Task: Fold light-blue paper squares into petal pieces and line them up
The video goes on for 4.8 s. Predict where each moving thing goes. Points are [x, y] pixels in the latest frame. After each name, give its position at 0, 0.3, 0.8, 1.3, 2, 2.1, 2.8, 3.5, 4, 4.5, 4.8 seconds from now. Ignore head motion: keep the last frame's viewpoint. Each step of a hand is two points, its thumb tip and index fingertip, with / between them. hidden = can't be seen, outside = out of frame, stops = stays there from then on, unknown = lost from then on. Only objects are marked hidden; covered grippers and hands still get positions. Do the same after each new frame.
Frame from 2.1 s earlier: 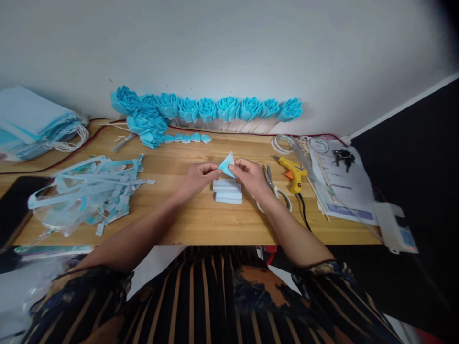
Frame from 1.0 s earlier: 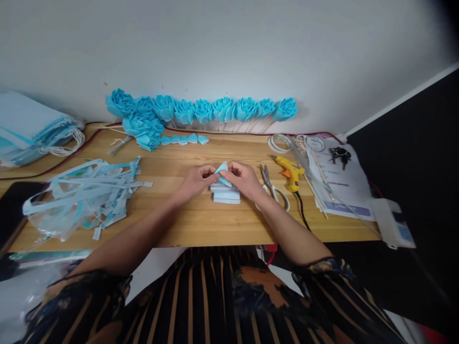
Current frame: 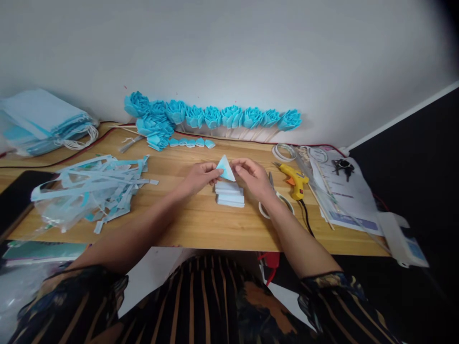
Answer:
light-blue folded paper petal: [226, 169] [224, 166] [224, 167] [226, 168] [227, 175] [228, 178] [227, 178] [226, 172] [228, 179] stops
left hand: [225, 171]/[218, 176] [224, 169]/[217, 175] [226, 172]/[218, 177] [227, 173]/[220, 178] [228, 180]/[220, 184] [229, 182]/[220, 186] [231, 180]/[222, 182] [228, 176]/[219, 179] [230, 183]/[220, 186] [232, 181]/[222, 182] [230, 179]/[222, 183]
right hand: [236, 167]/[231, 166] [229, 177]/[225, 171] [228, 174]/[229, 174] [228, 174]/[225, 163] [226, 177]/[225, 174] [227, 176]/[225, 175] [233, 173]/[222, 174] [237, 168]/[229, 159] [228, 174]/[228, 175] [234, 173]/[223, 175] [236, 172]/[223, 175]

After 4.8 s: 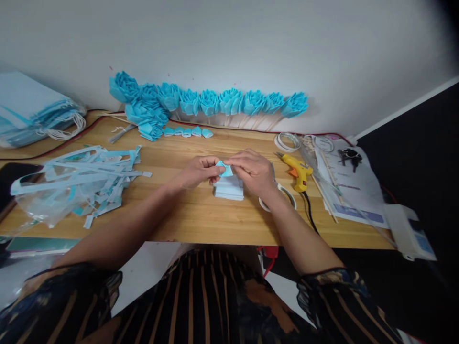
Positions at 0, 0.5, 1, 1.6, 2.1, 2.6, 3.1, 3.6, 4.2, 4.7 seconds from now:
right hand: [234, 163]/[221, 166] [233, 166]/[219, 166] [228, 166]/[223, 160] [227, 166]/[223, 151] [232, 159]/[231, 163] [229, 163]/[231, 166] [232, 157]/[228, 156] [226, 166]/[224, 164] [232, 163]/[220, 165] [232, 165]/[219, 167]

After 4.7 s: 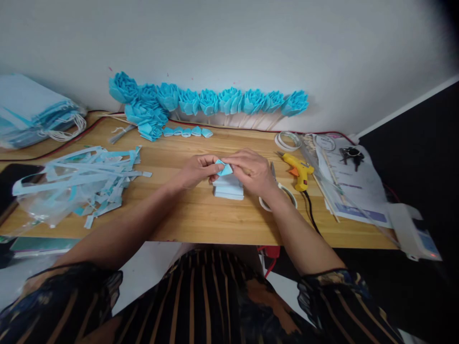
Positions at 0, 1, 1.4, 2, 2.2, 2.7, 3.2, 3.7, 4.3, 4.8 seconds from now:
right hand: [231, 165]/[218, 166] [229, 166]/[223, 152] [228, 166]/[224, 150] [227, 165]/[222, 150] [231, 159]/[225, 149] [230, 160]/[230, 164] [230, 162]/[230, 164] [229, 164]/[230, 166] [225, 164]/[227, 167] [231, 160]/[233, 163]

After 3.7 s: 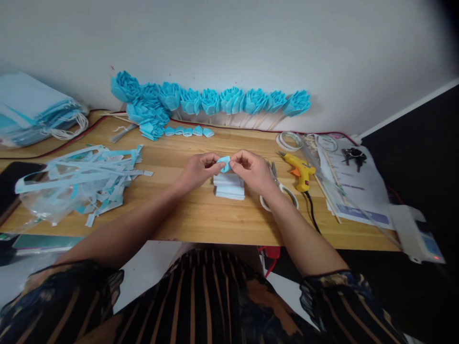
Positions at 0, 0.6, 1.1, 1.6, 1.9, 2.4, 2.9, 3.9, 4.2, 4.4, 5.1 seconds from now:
light-blue folded paper petal: [224, 163] [224, 165] [228, 160] [225, 160] [224, 161] [224, 163] [221, 161] [222, 163] [223, 164] [224, 166] [227, 173]
right hand: [230, 164]/[232, 166] [226, 164]/[228, 167] [232, 160]/[234, 162] [231, 160]/[232, 163] [229, 161]/[232, 164] [227, 162]/[229, 165] [274, 141]/[266, 138] [273, 165]/[269, 166] [275, 163]/[272, 166] [278, 160]/[273, 162] [235, 170]/[227, 171]

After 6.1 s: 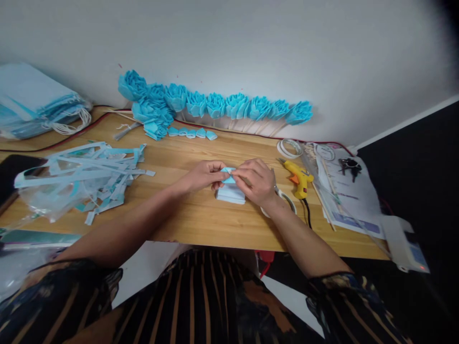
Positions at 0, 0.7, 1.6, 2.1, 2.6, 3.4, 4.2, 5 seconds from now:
light-blue folded paper petal: [228, 175] [227, 169] [230, 176] [229, 166] [231, 167] [236, 172] [232, 164] [219, 154]
left hand: [231, 176]/[223, 180] [232, 170]/[225, 172] [231, 177]/[227, 181] [231, 171]/[223, 173] [233, 176]/[227, 177] [231, 176]/[226, 180] [230, 167]/[223, 171] [221, 158]/[214, 165]
right hand: [235, 175]/[229, 174] [236, 179]/[230, 180] [232, 175]/[226, 163] [234, 173]/[229, 164] [234, 171]/[237, 177] [241, 165]/[239, 174] [237, 170]/[238, 175] [242, 164]/[237, 169]

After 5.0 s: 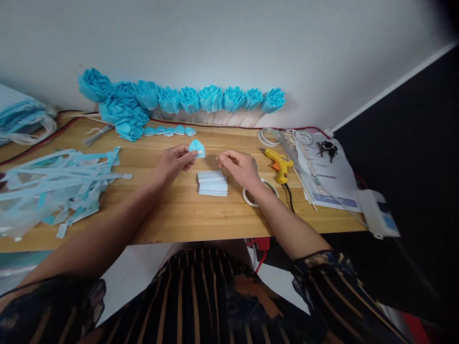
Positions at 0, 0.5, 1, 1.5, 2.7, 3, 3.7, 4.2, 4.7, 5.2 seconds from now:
light-blue folded paper petal: [196, 149] [196, 149] [198, 153] [211, 163] stops
white tape roll: [270, 136] [270, 136] [270, 136] [270, 134] [214, 155] [211, 149] [209, 149] [208, 151] [210, 150] [201, 138]
left hand: [198, 152]/[192, 161] [197, 154]/[190, 165] [200, 156]/[189, 168] [187, 146]/[193, 151] [199, 155]/[203, 169] [195, 152]/[202, 153] [193, 148]/[199, 160] [195, 151]/[199, 162] [193, 147]/[192, 164] [189, 141]/[195, 152]
right hand: [220, 156]/[216, 162] [220, 159]/[217, 164] [248, 138]/[242, 140] [274, 139]/[272, 143] [223, 136]/[225, 150] [223, 125]/[223, 142] [215, 130]/[212, 140] [220, 135]/[215, 140] [222, 139]/[215, 139] [261, 184]/[262, 175]

